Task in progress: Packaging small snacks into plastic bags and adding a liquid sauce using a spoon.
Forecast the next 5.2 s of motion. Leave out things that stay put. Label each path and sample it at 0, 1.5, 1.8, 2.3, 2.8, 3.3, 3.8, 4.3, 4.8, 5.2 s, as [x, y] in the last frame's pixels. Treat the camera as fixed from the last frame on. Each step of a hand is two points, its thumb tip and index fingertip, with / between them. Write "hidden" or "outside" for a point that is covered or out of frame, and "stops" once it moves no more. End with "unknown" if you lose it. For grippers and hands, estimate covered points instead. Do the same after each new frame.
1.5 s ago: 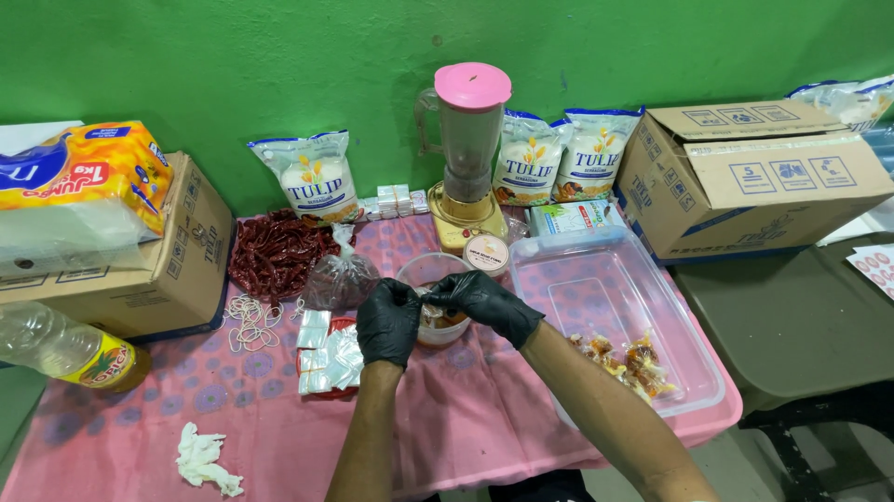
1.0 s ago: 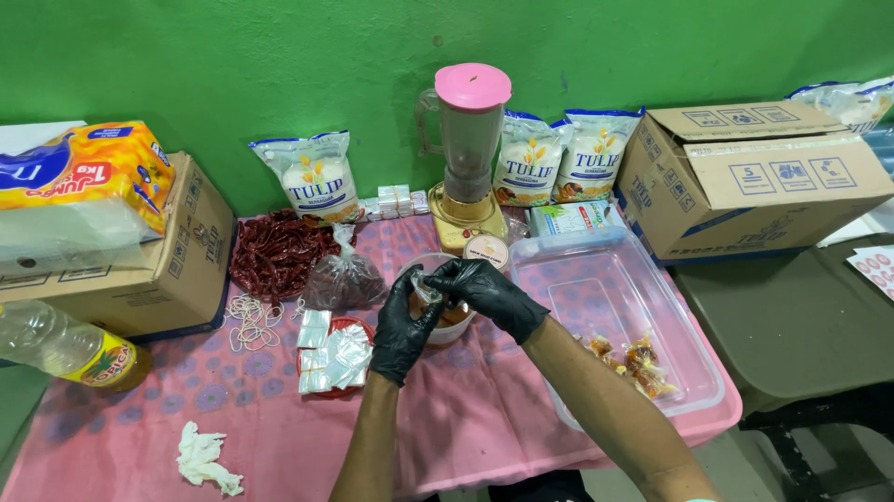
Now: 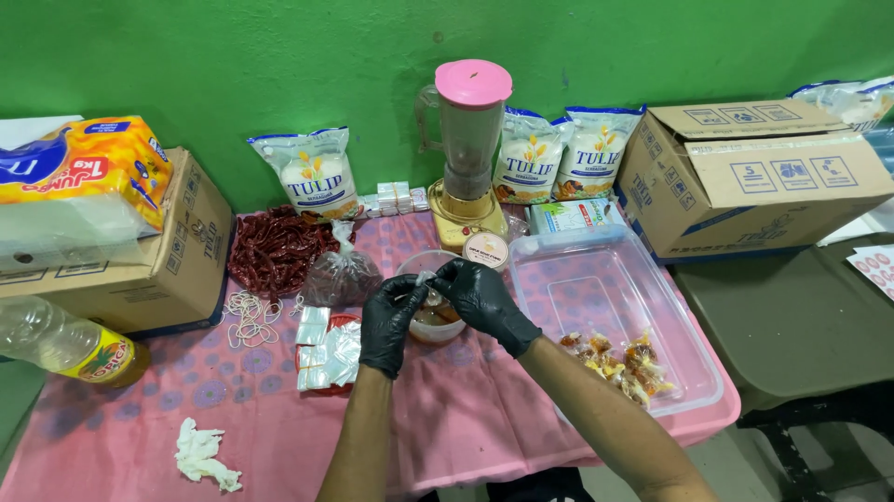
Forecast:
right hand: [432, 278]/[435, 276] [419, 301]/[421, 281] [425, 270]/[430, 250] [431, 265]/[426, 241] [425, 286]/[417, 277] [423, 292]/[422, 277] [427, 295]/[434, 289] [427, 286]/[423, 259] [433, 285]/[422, 255] [436, 258]/[436, 243]

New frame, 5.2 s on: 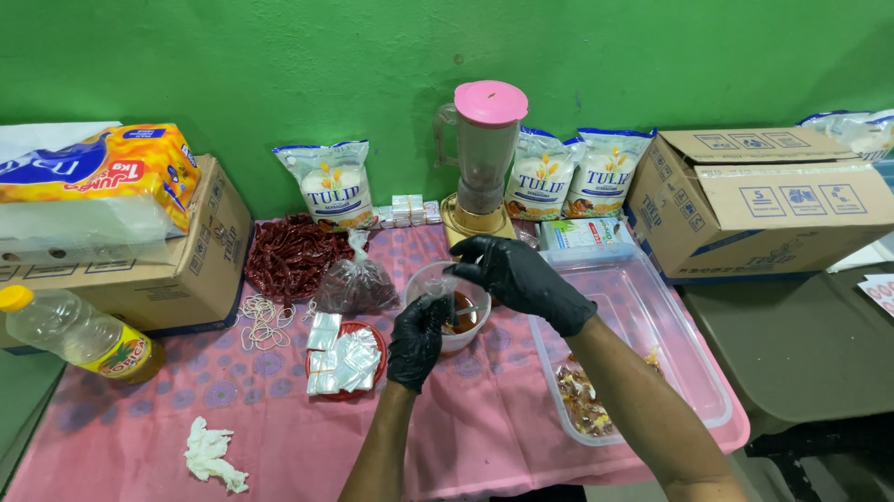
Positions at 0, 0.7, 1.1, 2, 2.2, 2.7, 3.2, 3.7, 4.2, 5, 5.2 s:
left hand: [450, 292]/[446, 292] [455, 294]/[459, 295] [454, 294]/[459, 296] [435, 281]/[445, 276] [439, 284]/[446, 283] [440, 290]/[452, 282] [445, 292]/[458, 291] [456, 295]/[462, 280] [465, 295]/[448, 277] [461, 291]/[458, 287] [443, 292]/[452, 299]
right hand: [451, 267]/[451, 253] [446, 300]/[439, 274] [438, 310]/[435, 280] [456, 253]/[453, 247] [437, 295]/[436, 269] [432, 281]/[434, 281] [433, 276]/[437, 279] [436, 282]/[438, 281] [437, 265]/[441, 266] [448, 266]/[451, 267] [450, 279]/[443, 249]

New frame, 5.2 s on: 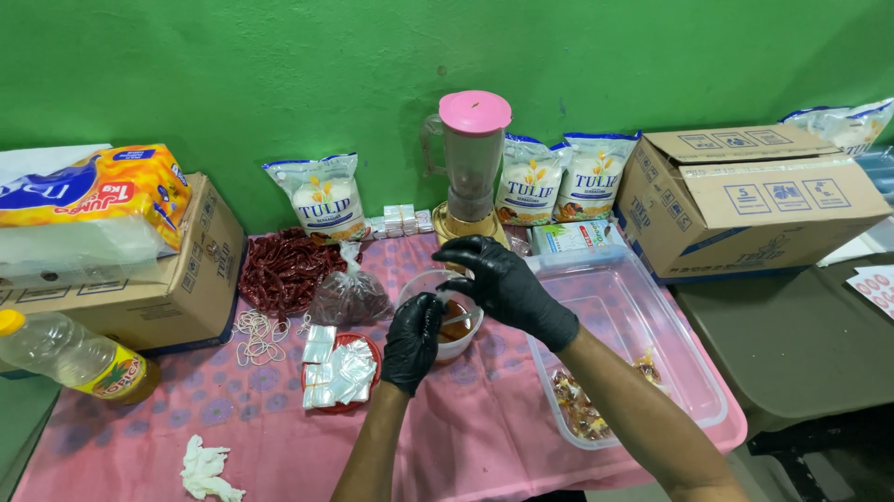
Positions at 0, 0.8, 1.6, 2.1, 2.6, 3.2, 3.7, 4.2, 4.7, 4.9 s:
left hand: [434, 300]/[444, 307] [444, 307]/[441, 303] [445, 307]/[443, 311] [441, 304]/[445, 310] [433, 299]/[440, 305] [446, 293]/[449, 295] [449, 297]/[448, 289] [449, 298]/[449, 302] [450, 298]/[442, 295] [453, 300]/[449, 293]
right hand: [439, 287]/[430, 258] [447, 295]/[449, 295] [445, 289]/[437, 285] [445, 295]/[439, 288] [441, 274]/[435, 240] [443, 302]/[432, 282] [452, 288]/[448, 292] [458, 287]/[450, 285] [450, 283]/[445, 283] [452, 284]/[443, 284]

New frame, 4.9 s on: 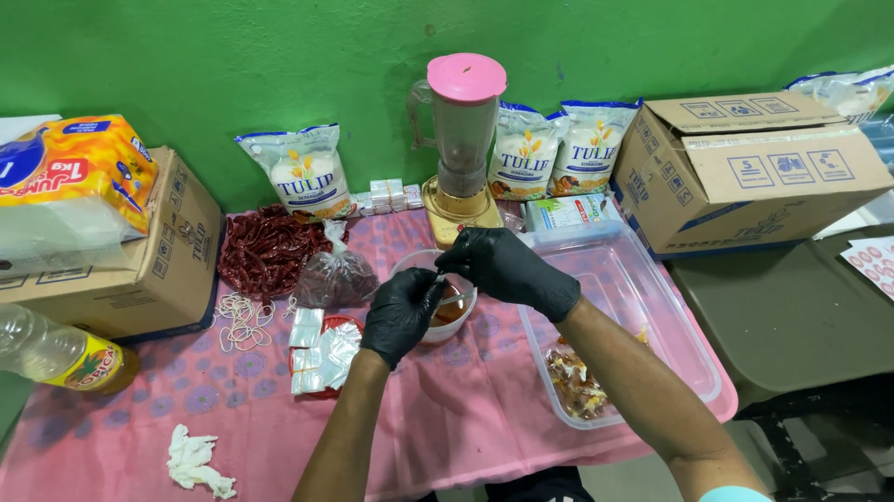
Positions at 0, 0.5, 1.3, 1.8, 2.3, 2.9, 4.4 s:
small clear plastic pouch of brown sauce: [444, 290] [441, 294] [427, 263] [425, 276] [424, 290] [430, 297] [438, 309]
left hand: [447, 284]/[443, 276] [441, 278]/[439, 275] [419, 262]/[412, 263] [422, 268]/[409, 269] [425, 275]/[416, 270] [429, 297]/[426, 287] [435, 301]/[433, 294]
right hand: [446, 268]/[436, 268] [439, 257]/[430, 253] [415, 277]/[409, 278] [423, 279]/[428, 282] [422, 286]/[426, 288] [428, 285]/[427, 286] [431, 292]/[431, 284]

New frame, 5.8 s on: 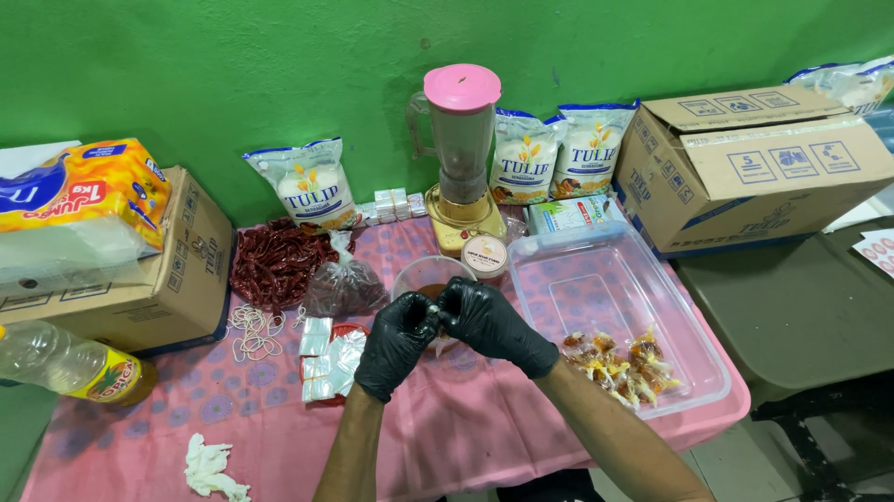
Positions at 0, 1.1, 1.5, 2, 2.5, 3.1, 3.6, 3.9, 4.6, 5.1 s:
left hand: [442, 308]/[439, 308] [441, 299]/[438, 295] [433, 284]/[427, 275] [433, 290]/[428, 284] [442, 292]/[435, 285] [431, 299]/[428, 292] [436, 309]/[434, 300] stops
right hand: [437, 312]/[442, 311] [432, 298]/[437, 296] [422, 300]/[431, 298] [431, 284]/[428, 279] [437, 296]/[447, 293] [444, 294]/[448, 297] [439, 311]/[442, 304] [444, 300]/[449, 304] [448, 283]/[447, 286] [439, 293]/[438, 301]

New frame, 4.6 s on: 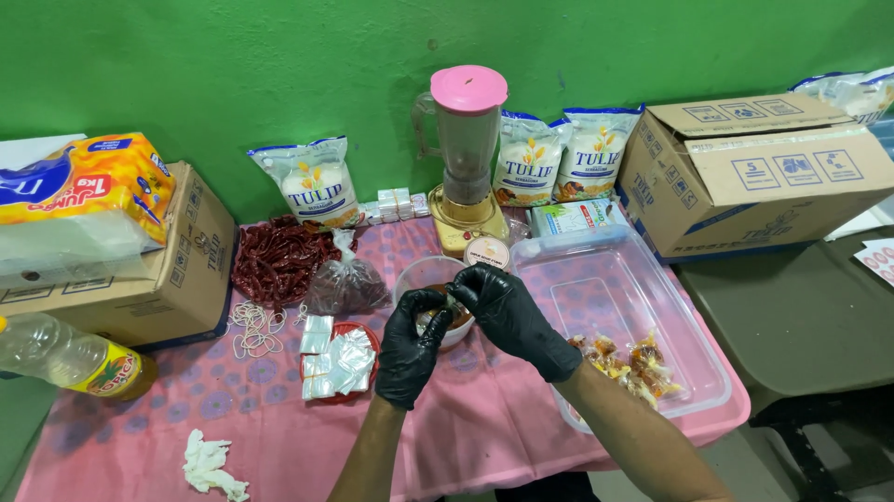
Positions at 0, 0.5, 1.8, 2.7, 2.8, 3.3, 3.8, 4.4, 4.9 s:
small clear plastic pouch of brown sauce: [447, 311] [447, 332] [449, 313] [571, 338] [565, 340] [565, 356] hidden hidden hidden
left hand: [447, 308]/[440, 295] [441, 310]/[437, 299] [460, 305]/[453, 297] [435, 371]/[434, 353] [436, 374]/[437, 356] [419, 388]/[421, 370] [324, 374]/[322, 364] [328, 361]/[337, 358] [348, 348]/[347, 345]
right hand: [451, 283]/[449, 286] [441, 292]/[441, 301] [457, 286]/[460, 289] [578, 317]/[581, 327] [569, 320]/[573, 323] [554, 354]/[562, 348] [480, 385]/[497, 397] [417, 427]/[433, 427] [374, 367]/[390, 348]

